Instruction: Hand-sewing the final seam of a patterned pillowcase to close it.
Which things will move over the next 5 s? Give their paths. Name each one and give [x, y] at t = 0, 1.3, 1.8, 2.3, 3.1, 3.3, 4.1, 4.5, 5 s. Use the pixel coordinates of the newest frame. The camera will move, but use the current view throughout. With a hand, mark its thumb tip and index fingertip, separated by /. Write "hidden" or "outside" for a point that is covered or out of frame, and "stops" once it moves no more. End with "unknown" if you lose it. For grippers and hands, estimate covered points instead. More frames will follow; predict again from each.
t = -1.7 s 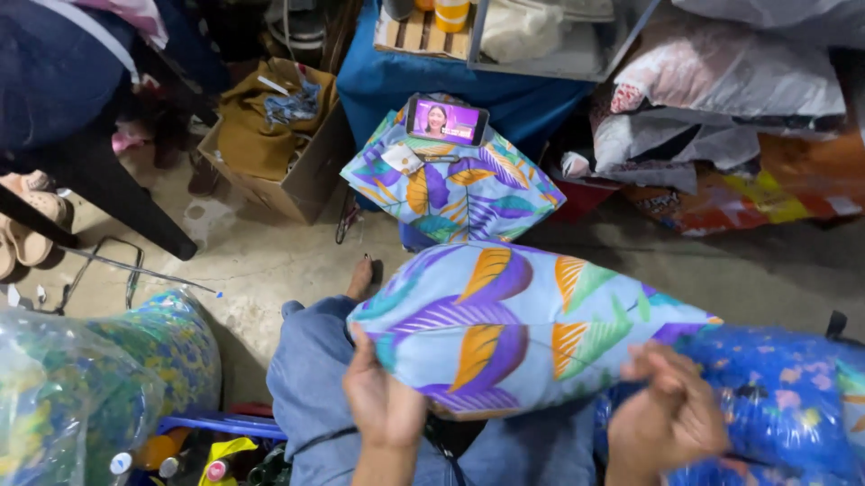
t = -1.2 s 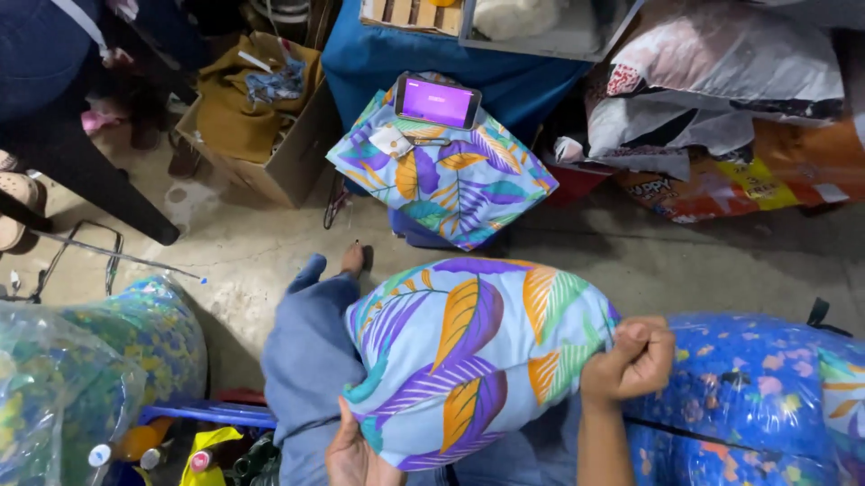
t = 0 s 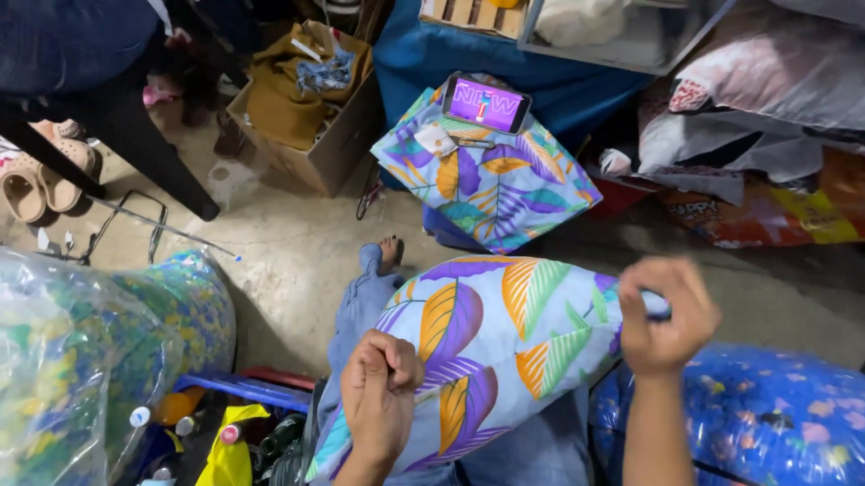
stuffed leaf-patterned pillow: [480, 354] [485, 362] [485, 362] [485, 362] [481, 350] [485, 342] [468, 336] stops
sewing needle with thread: hidden hidden hidden hidden [487, 392] [503, 382] [474, 390] [475, 389] [465, 391]
right hand: [629, 285]/[622, 287] outside unknown

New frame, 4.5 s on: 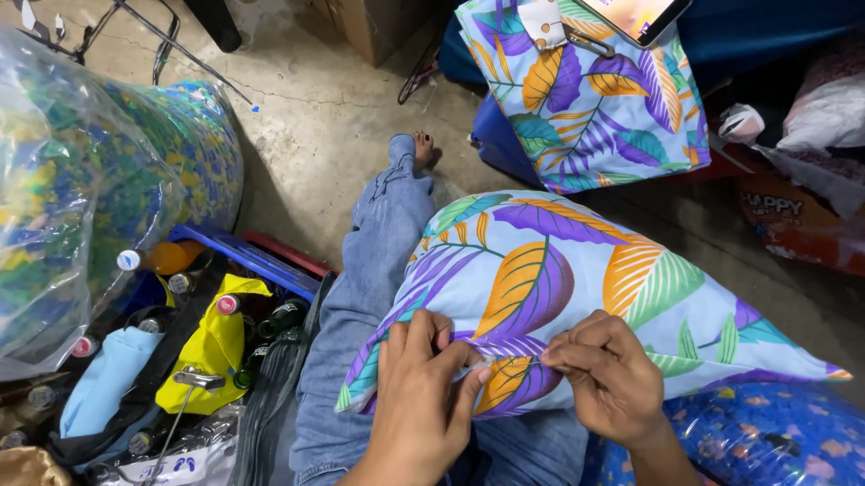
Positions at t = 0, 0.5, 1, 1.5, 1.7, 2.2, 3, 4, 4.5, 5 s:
stuffed leaf-patterned pillow: [554, 300] [552, 299] [546, 296] [545, 298] [545, 299] [546, 300] [566, 305] [492, 228] [484, 241] [532, 256]
sewing needle with thread: [534, 358] [521, 357] [519, 359] [518, 359] [518, 361] [499, 366] hidden hidden hidden hidden
left hand: [487, 372]/[477, 365] [490, 370]/[481, 367] [485, 369]/[477, 367] [482, 364]/[474, 362] [480, 363]/[473, 362] [473, 372]/[493, 372] [508, 399]/[522, 361] [433, 222]/[436, 218] [443, 144]/[444, 138] [396, 268]/[396, 279]
right hand: [555, 358]/[549, 346] [547, 365]/[534, 354] [552, 355]/[530, 353] [548, 354]/[531, 352] [547, 355]/[531, 352] [523, 364]/[510, 360] outside/[684, 483] [654, 31]/[689, 14] [675, 36]/[711, 16] outside

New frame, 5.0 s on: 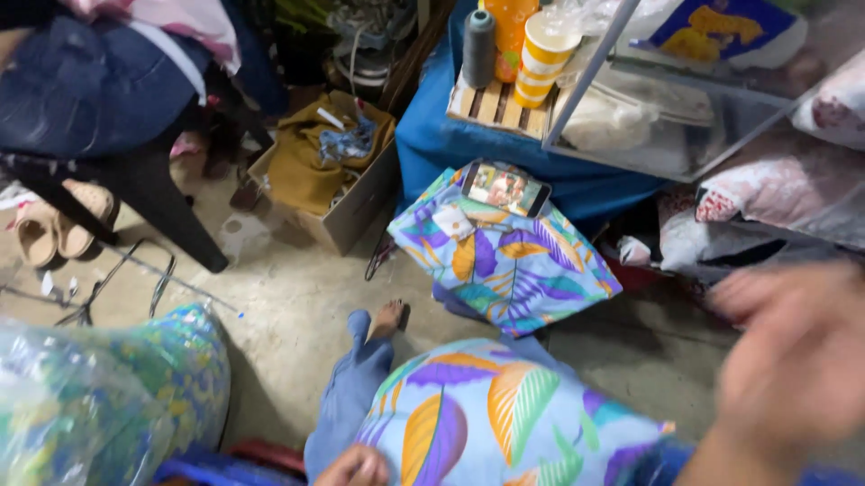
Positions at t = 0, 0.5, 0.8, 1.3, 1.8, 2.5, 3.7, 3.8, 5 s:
stuffed leaf-patterned pillow: [493, 418] outside outside outside outside outside outside outside [490, 479]
left hand: [372, 464]/[374, 474] outside outside outside outside outside outside outside outside

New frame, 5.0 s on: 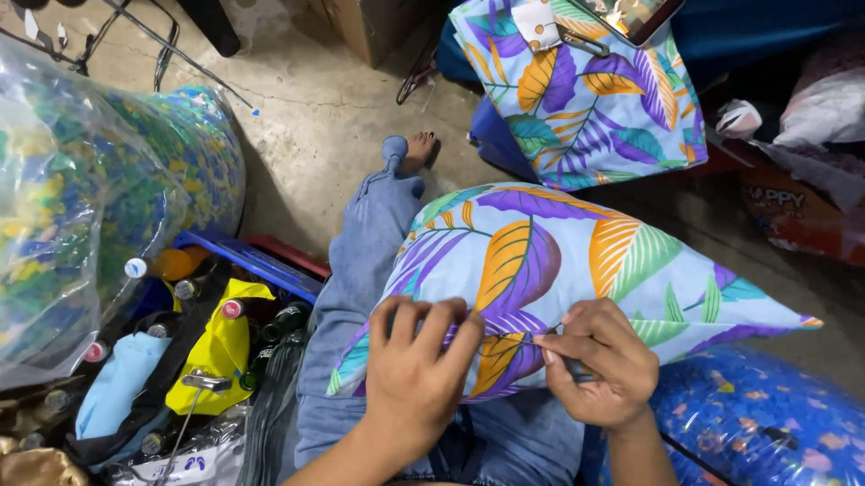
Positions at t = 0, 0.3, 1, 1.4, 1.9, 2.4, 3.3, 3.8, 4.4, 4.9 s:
stuffed leaf-patterned pillow: [547, 286] [547, 276] [545, 270] [542, 271] [540, 271] [538, 270] [537, 274] [546, 281] [549, 299] [541, 296]
sewing needle with thread: [531, 342] [526, 333] [522, 331] [516, 331] [513, 329] [507, 324] [496, 327] [483, 325] hidden hidden
left hand: [467, 322]/[473, 322] [455, 337]/[463, 332] [461, 330]/[456, 346] [458, 335]/[458, 347] [455, 333]/[456, 345] [449, 339]/[456, 343] [454, 330]/[460, 328] [455, 344]/[457, 346] [505, 357]/[517, 381] [462, 337]/[453, 280]
right hand: [547, 347]/[542, 338] [541, 341]/[536, 332] [535, 336]/[533, 331] [531, 336]/[524, 329] [533, 322]/[520, 316] [528, 320]/[518, 308] [521, 317]/[505, 312] [493, 339]/[492, 321] [743, 362]/[772, 364] [749, 279]/[717, 312]

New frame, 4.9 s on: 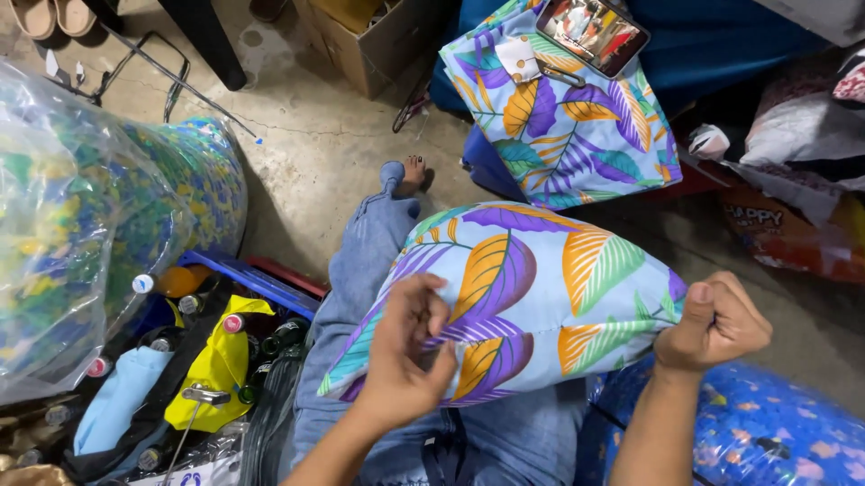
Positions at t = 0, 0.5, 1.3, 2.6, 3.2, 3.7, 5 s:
stuffed leaf-patterned pillow: [520, 300] [523, 302] [524, 304] [518, 305] [520, 280] [506, 278] [506, 282]
sewing needle with thread: hidden hidden hidden hidden [506, 328] [483, 336] [472, 344]
left hand: [450, 339]/[441, 287] [452, 344]/[459, 313] [424, 355]/[428, 380] [451, 398]/[450, 384] [465, 367]/[439, 354] [440, 348]/[432, 361] [435, 346]/[430, 355]
right hand: [705, 282]/[684, 316] [706, 303]/[691, 348] [749, 308]/[702, 341] [658, 403]/[656, 399] [532, 312]/[513, 322] [509, 326]/[493, 322] [510, 329]/[480, 333]

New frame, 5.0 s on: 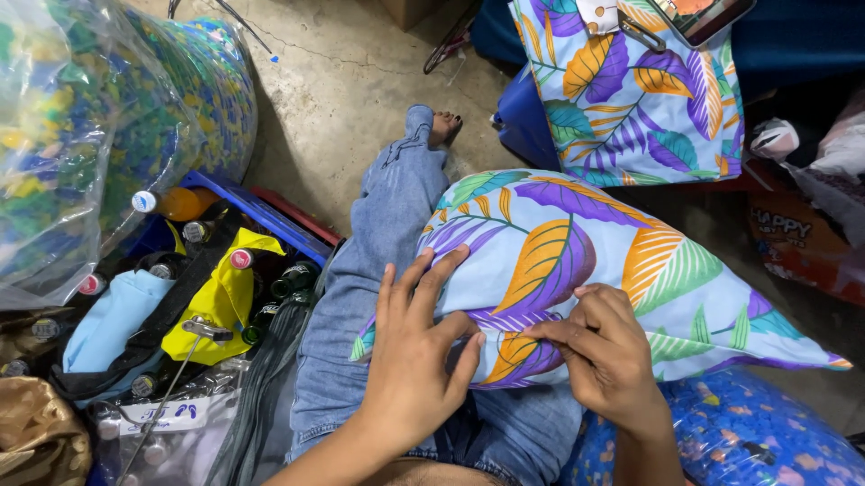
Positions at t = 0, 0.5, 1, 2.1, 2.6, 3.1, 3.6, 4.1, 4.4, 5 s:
stuffed leaf-patterned pillow: [578, 275] [579, 275] [577, 275] [607, 299] [591, 295] [593, 294] [588, 294] stops
left hand: [483, 334]/[471, 340] [483, 334]/[468, 341] [483, 331]/[467, 331] [531, 426]/[540, 437] [489, 321]/[494, 319] [465, 340]/[461, 365] [417, 319]/[426, 350] [398, 187]/[409, 212] [404, 208]/[427, 244] [532, 477]/outside
right hand: [561, 324]/[528, 323] [564, 330]/[533, 324] [548, 331]/[524, 329] outside/[705, 476] [795, 305]/[755, 336] outside/[774, 376] [813, 322]/[778, 337] [354, 461]/[344, 439] [378, 467]/[400, 450] [538, 479]/[533, 441]

